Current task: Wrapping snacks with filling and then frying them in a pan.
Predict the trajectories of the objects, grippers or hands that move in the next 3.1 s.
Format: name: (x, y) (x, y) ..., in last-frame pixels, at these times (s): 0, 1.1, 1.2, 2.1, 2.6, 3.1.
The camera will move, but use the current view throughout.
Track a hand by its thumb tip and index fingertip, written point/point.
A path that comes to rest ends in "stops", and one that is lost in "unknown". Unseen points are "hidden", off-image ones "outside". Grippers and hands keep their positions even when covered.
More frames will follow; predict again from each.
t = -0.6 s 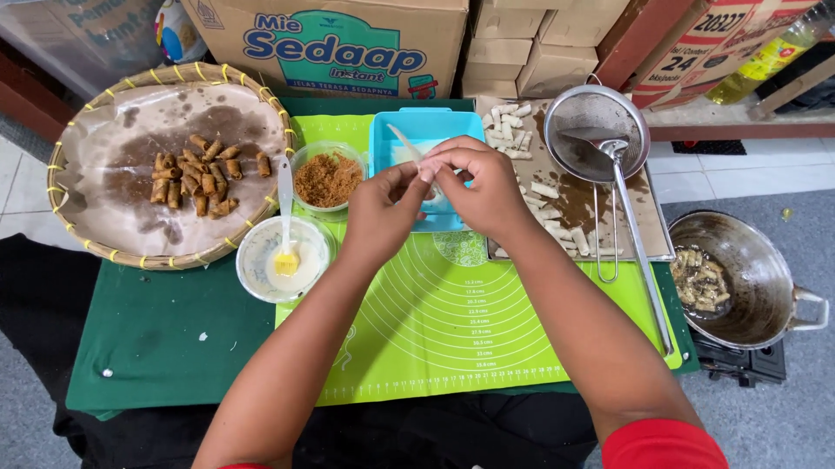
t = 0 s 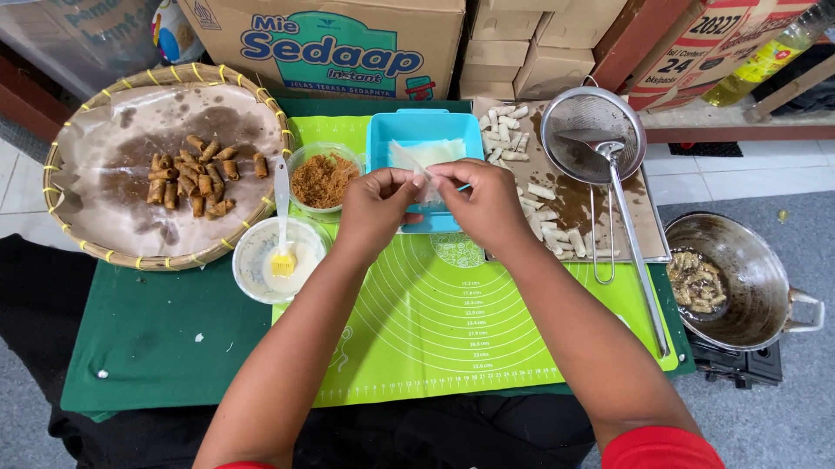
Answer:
thin translucent pastry wrapper: (416, 176) (401, 195) (402, 203) (410, 286) (410, 298) (415, 297)
thin translucent pastry wrapper: (417, 171) (446, 159) (448, 166) (431, 168) stops
left hand: (419, 180)/(423, 180) (383, 203)/(385, 206) (383, 211)/(385, 213) (384, 296)/(386, 273) (389, 315)/(383, 287) (379, 291)/(362, 248)
right hand: (438, 183)/(430, 167) (477, 147)/(461, 132) (471, 140)/(462, 121) (429, 274)/(417, 258) (437, 300)/(432, 295) (440, 273)/(435, 275)

